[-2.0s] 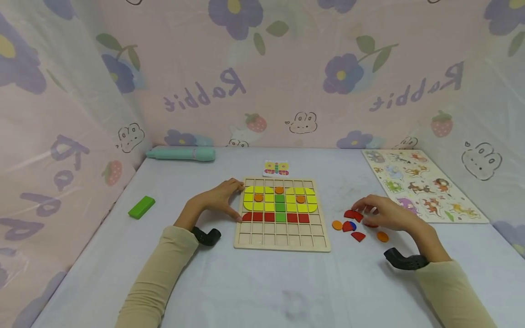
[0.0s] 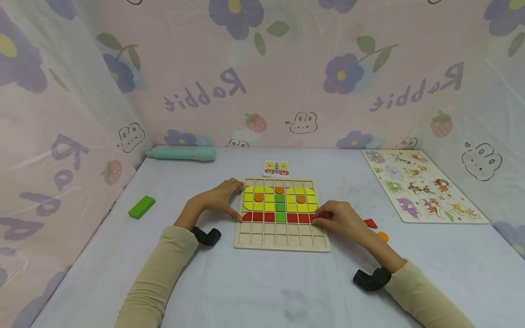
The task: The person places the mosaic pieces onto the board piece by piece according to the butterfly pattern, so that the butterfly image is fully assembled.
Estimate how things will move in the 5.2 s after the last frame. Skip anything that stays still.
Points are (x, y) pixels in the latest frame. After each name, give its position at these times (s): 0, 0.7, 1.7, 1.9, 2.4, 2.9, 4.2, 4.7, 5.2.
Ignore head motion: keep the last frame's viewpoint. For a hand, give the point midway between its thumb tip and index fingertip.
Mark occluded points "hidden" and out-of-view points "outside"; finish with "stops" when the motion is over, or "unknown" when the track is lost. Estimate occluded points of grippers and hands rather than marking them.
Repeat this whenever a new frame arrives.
red quarter-circle tile: hidden (345, 212) (338, 213) (324, 221) (316, 227) stops
orange round tile: (337, 225) (337, 225) (337, 225) (337, 225) (337, 225) hidden (316, 224) (305, 228) (306, 229)
right hand: (317, 220) (348, 212) (339, 216) (326, 224) (319, 230) (332, 222) (318, 225) (310, 233) (309, 231)

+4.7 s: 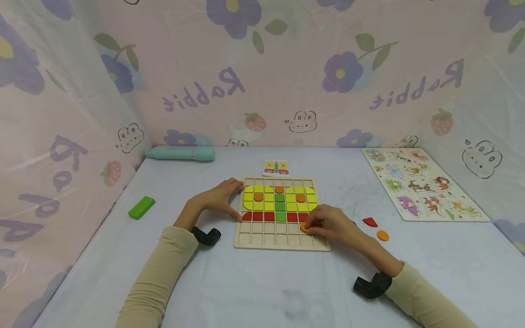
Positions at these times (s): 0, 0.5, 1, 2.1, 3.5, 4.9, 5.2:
red quarter-circle tile: hidden hidden hidden (348, 222) (294, 225) stops
right hand: (309, 232) (309, 230) (321, 223) (347, 224) (294, 228) (338, 213) (354, 216)

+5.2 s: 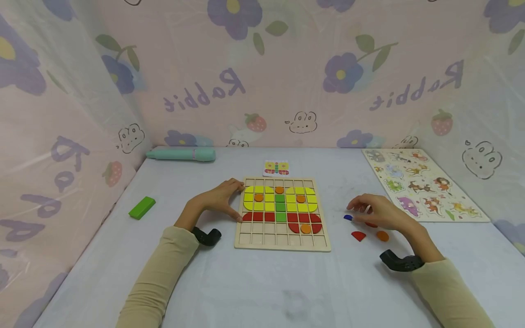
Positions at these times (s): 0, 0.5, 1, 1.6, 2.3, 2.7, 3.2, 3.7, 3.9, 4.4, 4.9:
blue semicircle tile: (348, 217) (346, 217) (342, 215) (293, 223) (280, 224) stops
right hand: (354, 216) (348, 214) (343, 217) (294, 226) (281, 227) (281, 228) (289, 223) (345, 211) (362, 211) (372, 224) (367, 223)

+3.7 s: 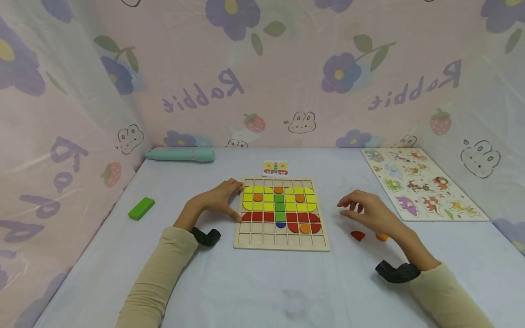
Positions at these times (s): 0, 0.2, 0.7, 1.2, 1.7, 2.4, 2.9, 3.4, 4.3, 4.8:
red quarter-circle tile: (370, 223) (370, 223) (368, 220) (362, 218) (319, 216) (269, 228) stops
right hand: (344, 211) (361, 211) (371, 224) (366, 222) (321, 219) (270, 231) (270, 230) (270, 230) (343, 221) (367, 227)

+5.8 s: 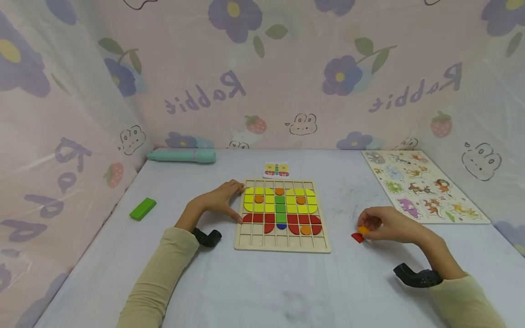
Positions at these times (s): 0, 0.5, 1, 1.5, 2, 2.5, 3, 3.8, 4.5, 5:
orange round tile: (363, 230) (299, 223) (262, 224) (257, 228) stops
red quarter-circle tile: (358, 238) (358, 238) (358, 238) (358, 238) (358, 238) (358, 238) (358, 238) (354, 232) (348, 230) (346, 228)
right hand: (364, 234) (298, 226) (262, 226) (258, 232) (259, 230) (301, 217) (345, 225) (354, 235) (352, 232) (349, 231)

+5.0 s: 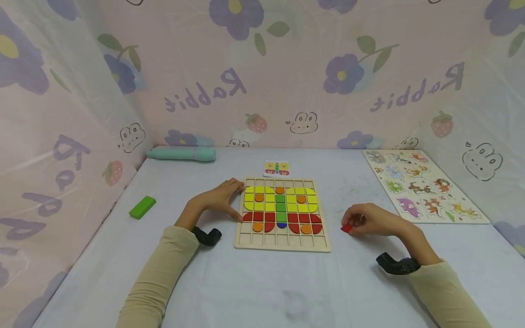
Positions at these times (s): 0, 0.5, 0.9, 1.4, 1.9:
red quarter-circle tile: (347, 228) (312, 219) (264, 220) (247, 225) (246, 225)
right hand: (350, 231) (314, 222) (264, 224) (245, 228) (245, 230)

